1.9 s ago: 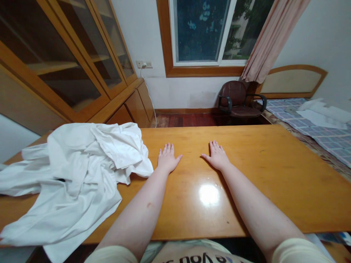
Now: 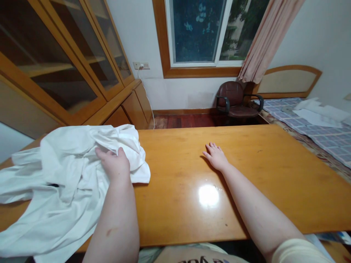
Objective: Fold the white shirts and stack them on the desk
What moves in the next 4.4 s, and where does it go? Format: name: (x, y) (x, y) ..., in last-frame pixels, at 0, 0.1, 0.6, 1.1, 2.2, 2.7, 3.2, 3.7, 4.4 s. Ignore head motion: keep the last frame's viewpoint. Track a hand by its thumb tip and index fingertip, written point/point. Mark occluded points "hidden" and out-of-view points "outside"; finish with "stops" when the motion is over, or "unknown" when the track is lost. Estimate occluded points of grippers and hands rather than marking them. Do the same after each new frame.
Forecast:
white button-up shirt: (82, 172) (83, 172) (93, 169) (113, 171) (137, 170) (156, 171) (156, 168) (160, 168) (168, 165)
left hand: (122, 148)/(106, 146) (123, 148)/(120, 147) (159, 151)/(159, 155) (193, 181)/(192, 183) (164, 158)/(166, 158) (148, 147)/(154, 142) (123, 147)/(132, 138) (124, 144)/(127, 138) (147, 147)/(142, 138)
right hand: (203, 152)/(206, 145) (203, 153)/(206, 145) (202, 153)/(200, 151) (189, 168)/(186, 165) (219, 143)/(217, 145) (222, 141)/(210, 148) (205, 172)/(206, 170) (220, 161)/(222, 159) (209, 160)/(215, 164)

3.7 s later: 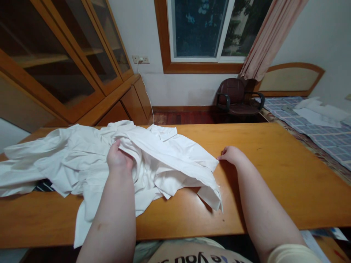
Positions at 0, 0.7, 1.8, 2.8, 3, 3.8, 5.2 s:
white button-up shirt: (159, 164) (167, 161) (179, 160) (183, 156) (183, 158) (185, 162) (186, 165)
left hand: (122, 139)/(125, 134) (146, 142)/(140, 134) (173, 179)/(176, 159) (179, 169)/(173, 155) (170, 167)/(168, 152) (156, 163)/(162, 153) (161, 179)/(158, 168)
right hand: (219, 158)/(221, 156) (208, 157)/(215, 161) (212, 172)/(207, 151) (185, 172)/(193, 161) (187, 172)/(198, 156) (200, 164)/(206, 152) (228, 178)/(230, 175)

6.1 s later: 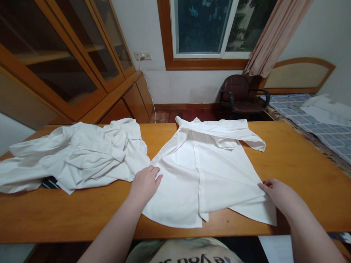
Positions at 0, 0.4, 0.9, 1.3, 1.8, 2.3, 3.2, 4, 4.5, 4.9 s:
left hand: (160, 175)/(158, 172) (168, 180)/(164, 169) (169, 179)/(165, 169) (188, 160)/(186, 152) (204, 146)/(207, 139) (194, 145)/(191, 131) (166, 144)/(166, 139) (135, 135)/(119, 128) (129, 137)/(104, 134) (159, 156)/(156, 154)
right hand: (258, 183)/(263, 188) (227, 168)/(228, 166) (199, 159)/(201, 148) unknown

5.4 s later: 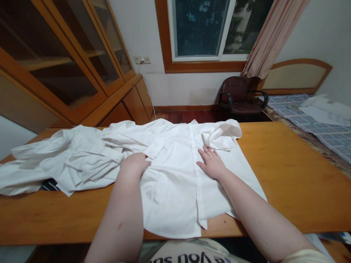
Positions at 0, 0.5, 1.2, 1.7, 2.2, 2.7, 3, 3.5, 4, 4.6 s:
white button-up shirt: (195, 168) (195, 169) (196, 169) (196, 169) (195, 168) (197, 167) (197, 165) (195, 162) (194, 160) (196, 169)
left hand: (149, 162)/(146, 163) (185, 162)/(183, 149) (185, 162)/(183, 149) (185, 162)/(183, 150) (185, 158)/(183, 147) (196, 176)/(201, 167) (206, 209)/(213, 191) (207, 182)/(207, 183) (203, 174)/(207, 175) (193, 192)/(198, 176)

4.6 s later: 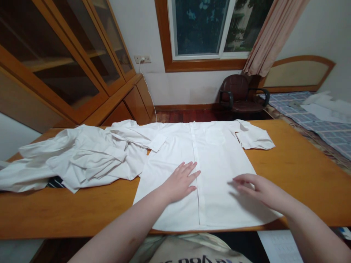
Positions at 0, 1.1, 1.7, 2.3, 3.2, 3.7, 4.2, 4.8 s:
white button-up shirt: (197, 167) (195, 174) (196, 179) stops
left hand: (195, 189)/(200, 173) (173, 183)/(175, 167) (173, 198)/(175, 178) (182, 165)/(182, 156) unknown
right hand: (238, 187)/(233, 183) (214, 171)/(213, 155) (218, 183)/(216, 165) (214, 164)/(214, 157) (205, 157)/(209, 145) (206, 158)/(209, 146) (208, 158)/(209, 147) (208, 159)/(204, 149)

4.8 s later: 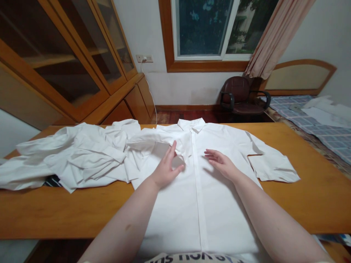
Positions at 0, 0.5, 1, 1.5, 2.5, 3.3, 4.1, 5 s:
left hand: (182, 166)/(174, 143) (195, 187)/(207, 172) (174, 154)/(173, 145) (169, 151)/(166, 142) (168, 159)/(162, 147) unknown
right hand: (209, 161)/(205, 151) (210, 159)/(209, 154) (226, 149)/(224, 147) (225, 155)/(225, 154) (231, 163)/(239, 167) (233, 169)/(229, 164) (210, 179)/(204, 158) (208, 182)/(203, 160)

